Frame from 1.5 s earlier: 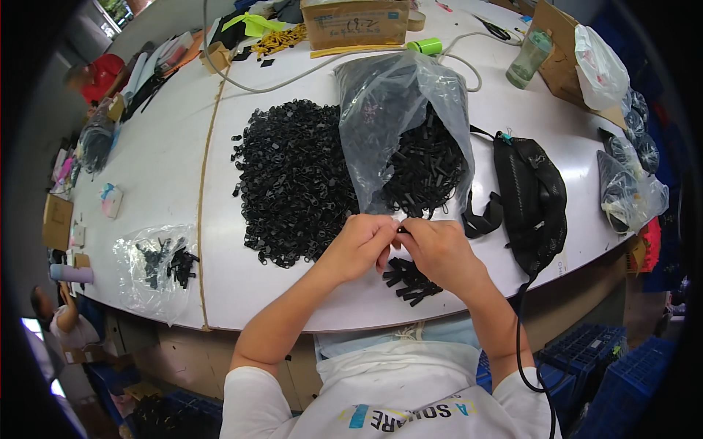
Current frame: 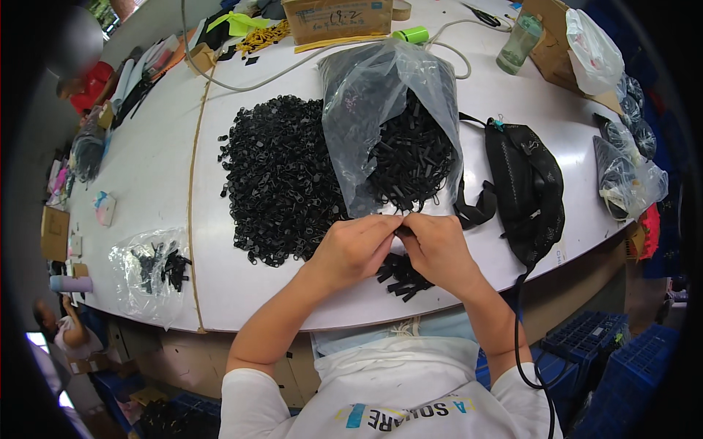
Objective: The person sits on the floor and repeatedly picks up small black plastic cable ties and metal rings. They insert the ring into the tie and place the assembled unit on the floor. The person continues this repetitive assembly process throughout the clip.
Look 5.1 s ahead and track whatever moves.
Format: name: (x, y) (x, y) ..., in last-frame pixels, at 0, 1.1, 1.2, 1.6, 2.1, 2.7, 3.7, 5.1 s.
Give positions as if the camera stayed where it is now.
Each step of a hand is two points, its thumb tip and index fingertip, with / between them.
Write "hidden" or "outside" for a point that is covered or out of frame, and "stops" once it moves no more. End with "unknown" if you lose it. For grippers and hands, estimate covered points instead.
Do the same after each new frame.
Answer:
black corded zipper pull: (403, 232) (406, 265) (409, 268) (411, 271) hidden hidden hidden hidden
black corded zipper pull: hidden hidden hidden hidden hidden (469, 284) hidden (398, 232)
black metal zipper slider: hidden hidden hidden hidden (362, 232) hidden (385, 240) hidden
left hand: (389, 232)/(396, 221) (392, 265)/(370, 258) (398, 270)/(374, 262) (385, 282)/(364, 262) (351, 233)/(350, 222) (356, 239)/(358, 230) (379, 237)/(371, 235) (384, 231)/(394, 221)
right hand: (400, 236)/(407, 232) (402, 270)/(412, 267) (404, 274)/(417, 271) (416, 280)/(429, 264) (414, 205)/(422, 198) (460, 293)/(473, 289) (400, 250)/(398, 247) (401, 240)/(403, 235)

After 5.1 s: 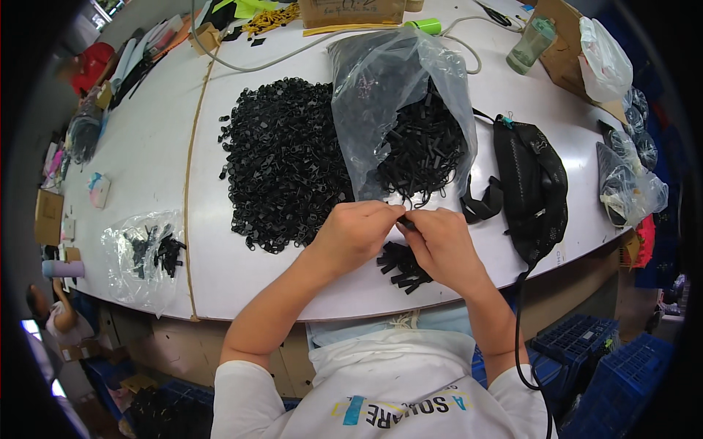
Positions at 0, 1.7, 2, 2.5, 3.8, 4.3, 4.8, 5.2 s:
black corded zipper pull: (405, 222) (402, 235) (407, 252) hidden hidden hidden hidden hidden
black corded zipper pull: hidden hidden hidden hidden hidden (400, 201) (413, 214) (415, 204)
black metal zipper slider: hidden hidden hidden (383, 207) (380, 204) (378, 208) (389, 223) hidden
left hand: (390, 221)/(402, 210) (395, 229)/(393, 225) (392, 243)/(377, 240) (375, 219)/(379, 200) (368, 210)/(367, 204) (365, 214)/(367, 205) (369, 219)/(378, 211) (390, 204)/(384, 215)
right hand: (407, 230)/(410, 225) (401, 241)/(410, 241) (413, 262)/(424, 260) (413, 199)/(416, 187) (416, 180)/(408, 176) (393, 205)/(398, 203) (391, 221)/(392, 214) (394, 213)/(396, 201)

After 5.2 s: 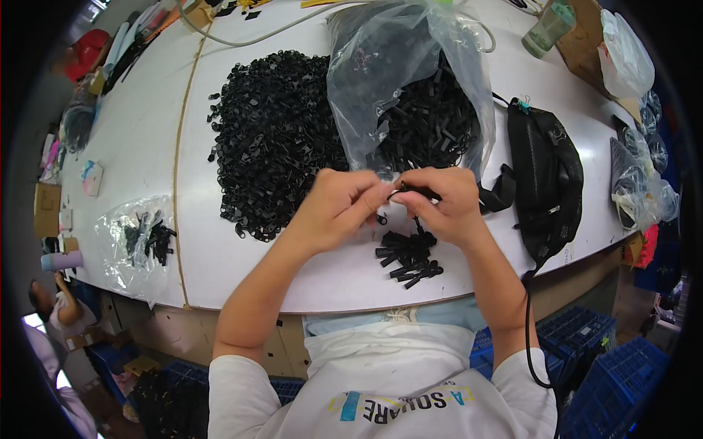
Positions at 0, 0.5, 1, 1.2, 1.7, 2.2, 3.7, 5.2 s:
black corded zipper pull: (418, 192) (401, 209) (395, 200) (392, 198) (394, 195) (401, 197) (387, 201) hidden
left hand: (389, 192)/(382, 203) (382, 179)/(384, 177) (370, 192)/(380, 178) (367, 193)/(378, 181) (373, 192)/(386, 177) (384, 197)/(386, 189) (371, 176)/(369, 187) (377, 221)/(373, 215)
right hand: (393, 202)/(396, 188) (382, 212)/(392, 200) (386, 208)/(388, 199) (386, 207)/(386, 198) (388, 203)/(393, 196) (392, 201)/(403, 199) (381, 205)/(393, 203) (442, 200)/(441, 190)

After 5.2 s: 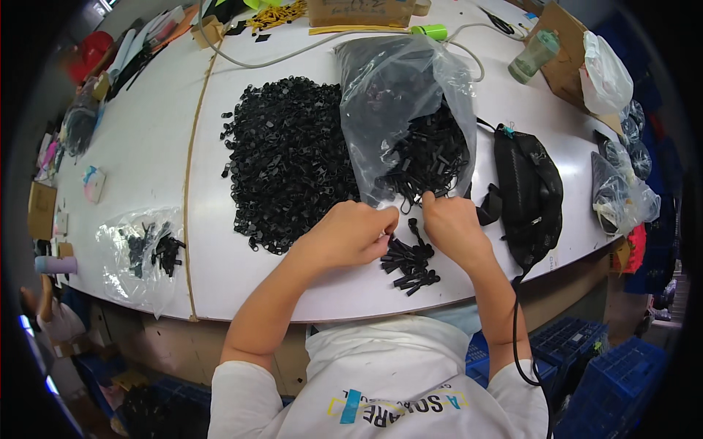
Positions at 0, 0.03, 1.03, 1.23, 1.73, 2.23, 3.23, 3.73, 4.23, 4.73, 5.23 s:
left hand: (382, 236)/(378, 231) (384, 235)/(380, 229) (381, 231)/(377, 224) (376, 232)/(372, 226) (354, 224)/(350, 219) (355, 228)/(351, 222) (355, 216)/(352, 218) (366, 213)/(356, 225) (352, 196)/(355, 199) (345, 204)/(353, 194) (357, 201)/(357, 195)
right hand: (437, 218)/(436, 209) (438, 219)/(435, 210) (408, 225)/(408, 227) (401, 227)/(402, 225) (379, 222)/(383, 222) (358, 236)/(355, 233) (360, 231)/(355, 225) (367, 237)/(382, 234) (355, 222)/(367, 217) (350, 219)/(361, 212) (358, 218)/(368, 210)

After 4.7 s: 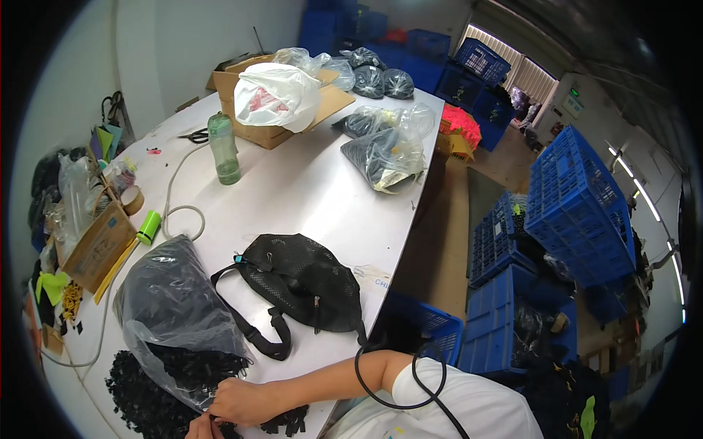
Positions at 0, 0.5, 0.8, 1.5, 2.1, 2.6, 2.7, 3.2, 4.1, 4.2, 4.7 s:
left hand: (210, 420)/(206, 411) (208, 418)/(205, 414) (232, 422)/(223, 424) (209, 422)/(205, 427) (227, 426)/(220, 433) (248, 426)/(234, 417) (247, 426)/(234, 416) (234, 423)/(229, 418) (242, 419)/(235, 416) (247, 421)/(241, 418) (235, 415)/(232, 416)
right hand: (224, 422)/(224, 413) (228, 416)/(225, 408) (229, 421)/(229, 412) (213, 424)/(220, 417) (250, 422)/(249, 415) (281, 413)/(267, 397) (267, 396)/(253, 384) (243, 383)/(235, 379) (249, 389)/(243, 383) (246, 386)/(239, 381) (237, 388)/(244, 384)

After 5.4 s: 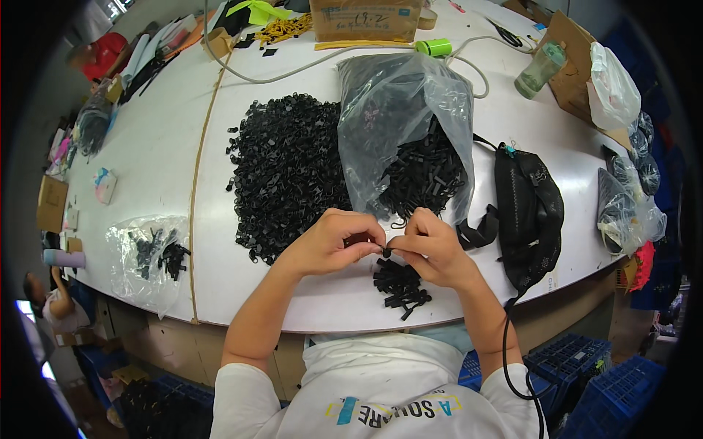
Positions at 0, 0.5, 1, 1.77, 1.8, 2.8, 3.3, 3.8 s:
black corded zipper pull: (395, 248) (395, 253) (418, 248) (410, 247) (406, 247) (407, 251) (402, 239) (402, 236)
left hand: (375, 249)/(380, 244) (377, 254)/(382, 248) (385, 248)/(396, 247) (393, 236)/(385, 240) (388, 233)/(381, 238) (393, 237)/(398, 235) (380, 239)/(389, 230) (388, 233)/(394, 223)

